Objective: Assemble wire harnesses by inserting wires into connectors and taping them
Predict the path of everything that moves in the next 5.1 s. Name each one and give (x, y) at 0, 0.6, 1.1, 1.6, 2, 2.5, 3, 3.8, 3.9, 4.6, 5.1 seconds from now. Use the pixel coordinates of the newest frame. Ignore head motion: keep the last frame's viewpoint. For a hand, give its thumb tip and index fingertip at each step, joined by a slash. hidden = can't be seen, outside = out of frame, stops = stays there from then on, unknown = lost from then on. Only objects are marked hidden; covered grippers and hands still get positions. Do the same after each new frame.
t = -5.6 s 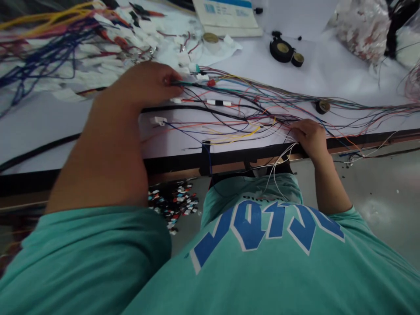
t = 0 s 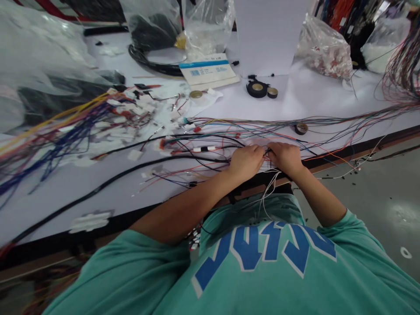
multicolored wire harness with white connector: (224, 143) (225, 142) (225, 143) (226, 140) (238, 148) (240, 155) (241, 154) (233, 146) (232, 147) (212, 150) (201, 147)
single dark wire: hidden hidden hidden hidden (259, 138) hidden hidden (249, 125) (243, 117) (179, 103) (190, 153)
left hand: (261, 157)/(260, 156) (263, 154)/(265, 155) (263, 153)/(266, 157) (262, 154)/(264, 154) (252, 123)/(253, 124) (261, 152)/(261, 155) (261, 152)/(259, 152) (232, 78)/(233, 89) (219, 72)/(218, 78) (90, 94)/(101, 107) (153, 137)/(164, 130)
right hand: (271, 152)/(268, 149) (270, 151)/(263, 146) (270, 155)/(266, 144) (269, 155)/(270, 155) (271, 157)/(270, 159) (271, 154)/(270, 156) (270, 156)/(269, 157) (271, 157)/(271, 159) (271, 157)/(271, 158) (208, 133)/(200, 109) (154, 127)/(152, 130)

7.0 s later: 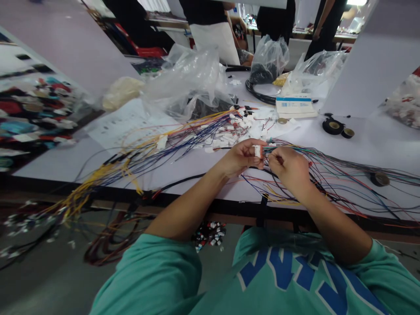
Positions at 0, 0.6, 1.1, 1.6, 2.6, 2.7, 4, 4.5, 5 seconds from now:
multicolored wire harness with white connector: (305, 166) (306, 168) (305, 169) (271, 148) (279, 168) (277, 166) (283, 163) stops
left hand: (262, 163)/(266, 147) (263, 164)/(266, 149) (264, 164)/(267, 149) (250, 148)/(251, 139) (248, 156)/(243, 148) unknown
right hand: (272, 159)/(271, 165) (270, 162)/(269, 167) (268, 161)/(267, 166) (272, 147)/(270, 143) (283, 175)/(285, 172) (282, 176)/(285, 172) (341, 202)/(335, 200) (336, 199)/(333, 200) (331, 205)/(324, 201)

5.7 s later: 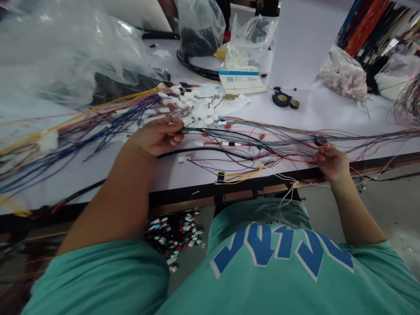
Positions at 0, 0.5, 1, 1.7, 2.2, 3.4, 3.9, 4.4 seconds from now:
multicolored wire harness with white connector: (241, 138) (244, 138) (238, 137) (224, 141) (221, 136) (235, 139) (242, 136) (243, 140)
single red wire: (302, 157) (312, 155) (285, 151) (217, 139) (211, 133) (217, 136) hidden hidden
left hand: (184, 131)/(179, 125) (185, 132)/(180, 125) (186, 127)/(180, 124) (175, 112)/(180, 113) (177, 117)/(185, 110) (178, 122)/(179, 112) (176, 125)/(173, 117) (186, 138)/(180, 132)
right hand: (321, 154)/(324, 153) (348, 137)/(348, 146) unknown

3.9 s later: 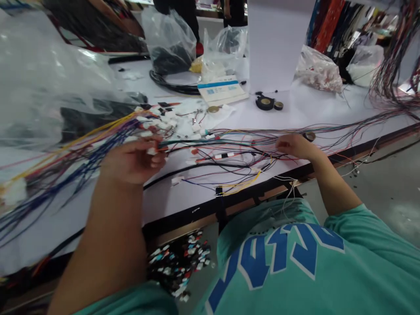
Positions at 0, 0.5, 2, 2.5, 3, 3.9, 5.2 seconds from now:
multicolored wire harness with white connector: (233, 145) (235, 149) (240, 153) stops
left hand: (162, 146)/(158, 139) (175, 158)/(168, 152) (225, 170)/(226, 169) (219, 166)/(221, 169) (220, 172)/(221, 174) (218, 165)/(218, 167) (218, 164)/(221, 166)
right hand: (278, 149)/(275, 151) (295, 158)/(289, 159) (301, 159)/(294, 160) (300, 159)/(295, 161) (300, 158)/(295, 160) (295, 162)/(294, 161) (268, 166)/(266, 159)

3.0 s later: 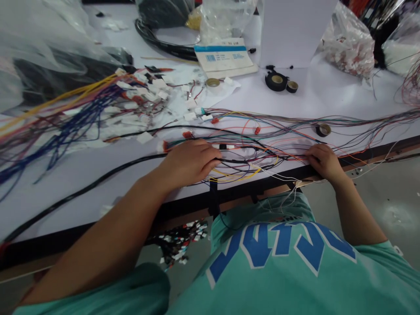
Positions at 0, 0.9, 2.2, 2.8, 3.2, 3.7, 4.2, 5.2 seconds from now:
left hand: (217, 160)/(219, 162) (215, 153)/(216, 154) (215, 151)/(219, 153) stops
right hand: (308, 155)/(302, 157) (303, 159)/(301, 157) (272, 160)/(270, 151) (277, 153)/(271, 150) (271, 153)/(267, 155) (270, 149)/(267, 150) (274, 149)/(263, 143) (269, 151)/(266, 156)

